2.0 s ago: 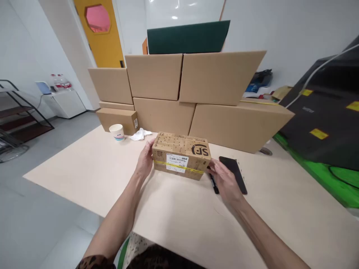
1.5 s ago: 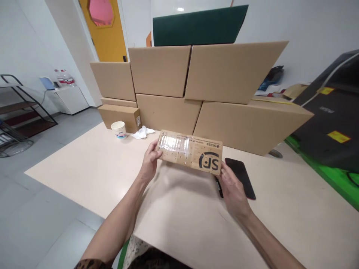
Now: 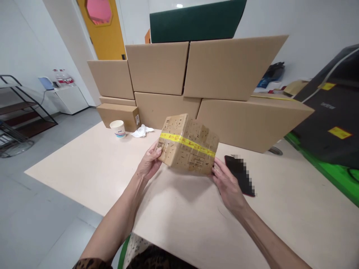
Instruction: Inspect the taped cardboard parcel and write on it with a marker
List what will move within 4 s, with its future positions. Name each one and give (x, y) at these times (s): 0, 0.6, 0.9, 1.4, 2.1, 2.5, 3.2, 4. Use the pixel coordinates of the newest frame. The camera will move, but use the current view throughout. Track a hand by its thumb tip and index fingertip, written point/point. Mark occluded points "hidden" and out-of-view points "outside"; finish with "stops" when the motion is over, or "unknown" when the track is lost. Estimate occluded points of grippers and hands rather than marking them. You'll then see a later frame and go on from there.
cardboard parcel with yellow tape: (188, 145) (199, 166) (196, 163) (208, 148) (199, 153) (207, 158) (215, 158) (200, 163)
left hand: (163, 149)/(166, 140) (167, 154)/(183, 148) (176, 161)/(186, 147) (183, 180)/(187, 148) (173, 163)/(180, 146) (194, 187)/(210, 176) (193, 181)/(195, 156) (181, 166)/(172, 139)

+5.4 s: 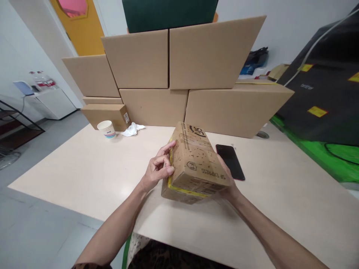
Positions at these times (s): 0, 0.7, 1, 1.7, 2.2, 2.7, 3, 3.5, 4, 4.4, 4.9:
cardboard parcel with yellow tape: (194, 164) (191, 161) (185, 149) (194, 142) (183, 155) (182, 154) (180, 154) (178, 147) (161, 137) (176, 144) (183, 151)
black marker: (211, 175) (211, 175) (211, 175) (211, 175) (211, 175) (211, 175) (211, 175) (211, 175) (196, 162) (216, 150) (216, 150)
left hand: (174, 170)/(167, 174) (162, 162)/(172, 140) (157, 158)/(167, 139) (158, 157)/(167, 147) (166, 158)/(171, 144) (159, 144)/(167, 148) (163, 147)/(166, 147) (162, 153)/(161, 142) (147, 144)/(146, 140) (160, 151)/(159, 139) (164, 159)/(164, 136)

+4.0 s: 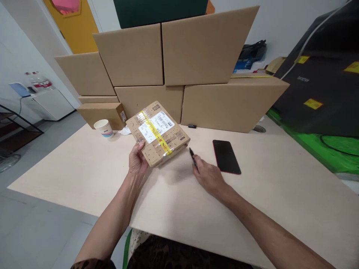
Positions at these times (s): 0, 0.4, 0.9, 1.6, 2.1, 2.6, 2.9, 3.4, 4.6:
cardboard parcel with yellow tape: (158, 134) (172, 141) (179, 147) (189, 143) (183, 168) (183, 164) (183, 164) (177, 146) (187, 150)
black marker: (193, 158) (212, 145) stops
left hand: (143, 141)/(143, 138) (156, 148)/(156, 136) (161, 156)/(160, 133) (147, 146)/(154, 142) (154, 145)/(159, 149) (166, 148)/(169, 141) (164, 151)/(163, 135) (145, 137)/(156, 131) (158, 155)/(156, 131)
right hand: (193, 169)/(188, 162) (206, 149)/(198, 152) (196, 168)/(195, 142) (230, 149)/(206, 140) (228, 150)/(207, 149) (207, 150)/(200, 141) (214, 151)/(206, 137) (212, 149)/(191, 148) (224, 143)/(208, 139)

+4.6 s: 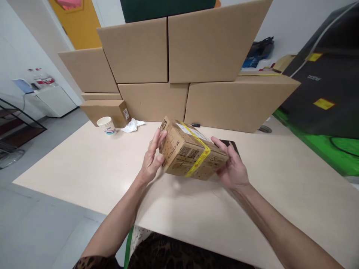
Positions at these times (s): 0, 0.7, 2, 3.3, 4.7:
cardboard parcel with yellow tape: (191, 149) (177, 146) (178, 135) (183, 135) (185, 146)
black marker: (216, 145) (216, 145) (216, 145) (215, 143) (245, 155)
left hand: (162, 154)/(160, 130) (151, 138)/(156, 129) (174, 153)/(151, 128) (172, 161)/(152, 128) (171, 171)/(153, 133)
right hand: (229, 142)/(212, 138) (209, 170)/(208, 145) (199, 158)/(195, 148) (215, 154)/(212, 151) (227, 146)/(223, 147)

